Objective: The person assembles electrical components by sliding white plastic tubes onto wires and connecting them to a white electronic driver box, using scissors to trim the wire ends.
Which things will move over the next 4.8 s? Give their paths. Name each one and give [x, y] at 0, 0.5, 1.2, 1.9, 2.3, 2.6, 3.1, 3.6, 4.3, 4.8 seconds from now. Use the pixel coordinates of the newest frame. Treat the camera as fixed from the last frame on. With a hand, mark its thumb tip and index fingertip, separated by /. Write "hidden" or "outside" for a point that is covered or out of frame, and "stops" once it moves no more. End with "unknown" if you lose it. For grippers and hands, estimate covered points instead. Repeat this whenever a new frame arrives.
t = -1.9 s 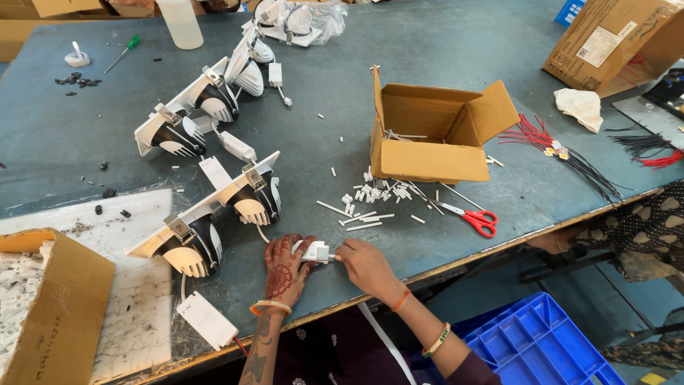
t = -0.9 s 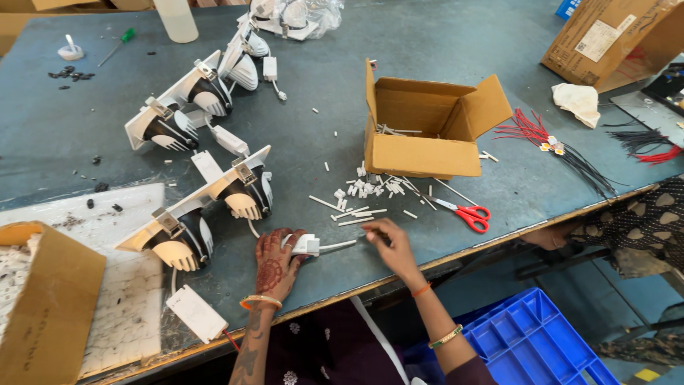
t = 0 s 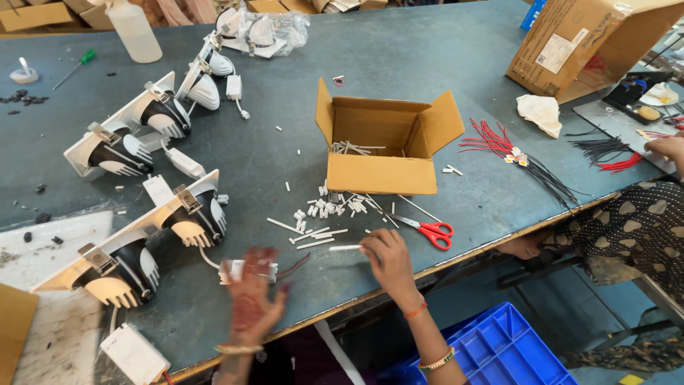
red-handled scissors: [429, 230] [424, 227] [419, 231] [340, 275] [336, 282] [325, 283] [325, 284] [350, 262] [360, 223] [364, 230]
white plastic tube: [345, 248] [310, 257] [304, 251] [290, 252] [288, 251] [295, 253] [299, 255] [292, 257] [299, 256] [299, 259]
left hand: [291, 279]/[280, 248] [303, 266]/[308, 254] [297, 264]/[303, 251] [284, 264]/[289, 251] [280, 262]/[285, 252] [283, 267]/[289, 255] [289, 269]/[295, 258] [284, 265]/[292, 256] [287, 268]/[288, 253] [295, 271]/[292, 264]
right hand: [359, 250]/[360, 245] [431, 232]/[431, 224] [433, 244]/[436, 238] [338, 296]/[346, 292] [333, 308]/[347, 284] [323, 311]/[340, 287] [324, 310]/[349, 299] [349, 282]/[366, 276] [380, 226]/[381, 228] [316, 272]/[303, 262]

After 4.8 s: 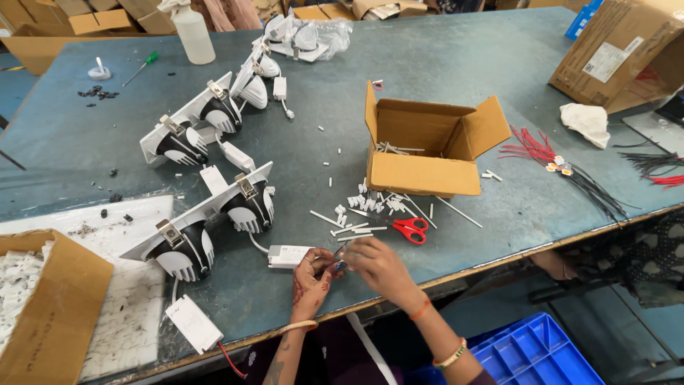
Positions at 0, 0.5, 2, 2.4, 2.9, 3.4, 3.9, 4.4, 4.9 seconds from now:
white plastic tube: [341, 251] [369, 241] [358, 257] [351, 260] [351, 265] [346, 269] [343, 270] [340, 269] [334, 264]
left hand: [335, 263]/[333, 256] [344, 252]/[341, 242] [345, 265]/[349, 260] [330, 270]/[339, 259] [332, 271]/[338, 265] [319, 275]/[320, 247] [317, 275]/[319, 248] [317, 275]/[318, 247] [316, 271]/[313, 245]
right hand: [358, 264]/[346, 253] [383, 246]/[371, 236] [360, 258]/[357, 254] [361, 259]/[360, 255] [356, 261]/[360, 267] [348, 270]/[349, 266] [347, 267]/[347, 266] [341, 269]/[341, 266] [333, 269]/[333, 260]

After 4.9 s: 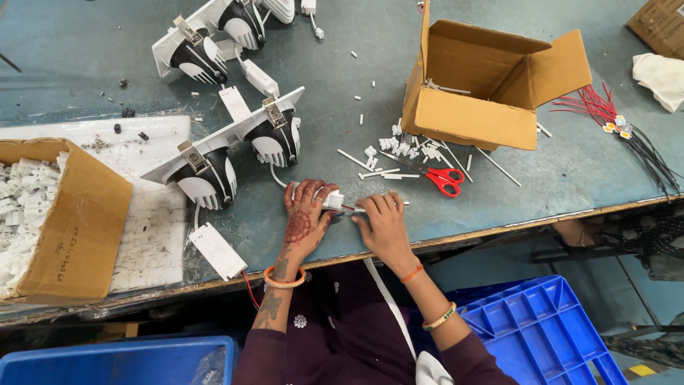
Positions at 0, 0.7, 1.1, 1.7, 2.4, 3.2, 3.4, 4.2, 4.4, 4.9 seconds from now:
left hand: [337, 215]/[337, 188] [337, 215]/[337, 188] [336, 215]/[337, 189] [336, 215]/[337, 189] [336, 215]/[334, 187] [359, 218]/[367, 204] [363, 213]/[370, 205] [364, 210]/[366, 208] [363, 208]/[364, 206] [364, 207]/[362, 203]
right hand: [357, 215]/[358, 205] [349, 210]/[347, 207] [350, 210]/[350, 206] [351, 212]/[353, 206] [366, 207]/[365, 200] [379, 208]/[379, 203] [378, 207]/[377, 199] [373, 211]/[380, 202] [370, 214]/[377, 206] [383, 163]/[383, 156]

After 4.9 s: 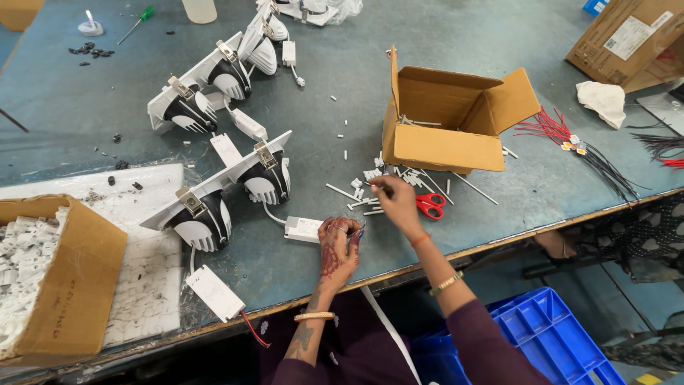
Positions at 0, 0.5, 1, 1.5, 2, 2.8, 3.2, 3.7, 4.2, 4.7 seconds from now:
small white wire connector: hidden [371, 194] [381, 224] [375, 227] [373, 228] [368, 237] [368, 231] [369, 233] [366, 234] [367, 242]
left hand: [359, 233]/[357, 229] [359, 231]/[357, 228] [358, 232]/[359, 227] [357, 233]/[359, 226] [358, 235]/[361, 229] [355, 233]/[357, 227] [354, 233]/[355, 227] [354, 233]/[356, 229] [355, 236]/[356, 230] [346, 254]/[352, 244]
right hand: [372, 189]/[371, 184] [368, 198]/[371, 185] [384, 226]/[378, 217] [376, 232]/[373, 221] [374, 232]/[370, 222] [367, 240]/[366, 231] [371, 231]/[366, 224] [369, 236]/[366, 228] [364, 234]/[363, 230] [385, 223]/[377, 212]

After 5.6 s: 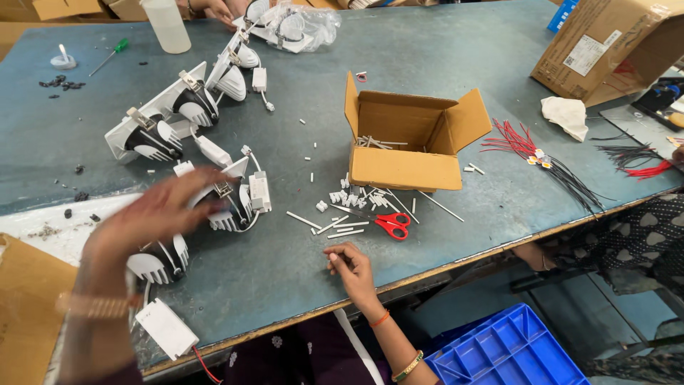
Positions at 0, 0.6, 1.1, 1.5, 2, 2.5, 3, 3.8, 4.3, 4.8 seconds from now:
white driver box with wires: [167, 328] [167, 328] [167, 328] [170, 323] [208, 286] stops
short white plastic tube: [344, 229] [344, 229] [344, 229] [344, 229] [344, 229] [335, 236] [328, 237] [301, 269] [300, 259] [296, 264]
left hand: [217, 213]/[228, 178] [136, 323]/[129, 296] outside/[218, 363] [230, 345]/[236, 335] [267, 291]/[276, 278] [267, 290]/[275, 274] [271, 282]/[275, 267] [271, 282]/[277, 269] [269, 276]/[272, 268] [267, 277]/[271, 268]
right hand: [332, 255]/[325, 254] [327, 258]/[321, 258] [321, 211]/[317, 203] [371, 222]/[367, 217] [365, 224]/[362, 219] [341, 236]/[339, 232] [333, 237]/[328, 234] [283, 272]/[281, 265] [284, 271]/[281, 255] [287, 265]/[288, 264]

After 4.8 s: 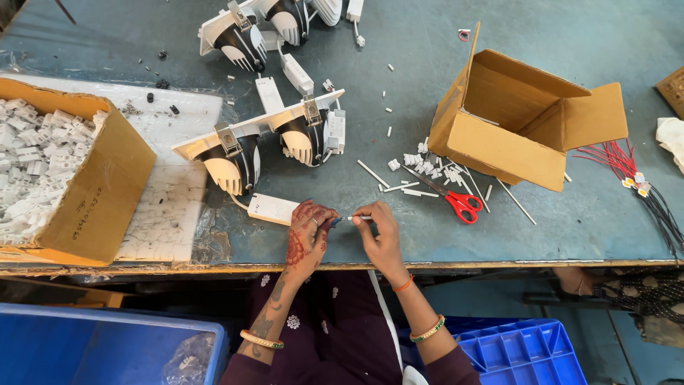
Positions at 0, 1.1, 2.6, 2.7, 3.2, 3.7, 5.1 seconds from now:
short white plastic tube: [360, 218] [353, 222] [347, 219] [347, 218] [339, 214] [346, 217] [317, 216]
left hand: [329, 222]/[336, 214] [334, 226]/[341, 219] [319, 232]/[322, 206] [308, 235]/[308, 202] [298, 229]/[303, 205] [311, 220]/[315, 210] [299, 226]/[312, 188]
right hand: [355, 217]/[356, 216] [350, 221]/[352, 220] [348, 219]/[349, 218] [349, 219]/[350, 216] [341, 213]/[342, 213] [343, 219]/[344, 216] [318, 218]/[318, 212]

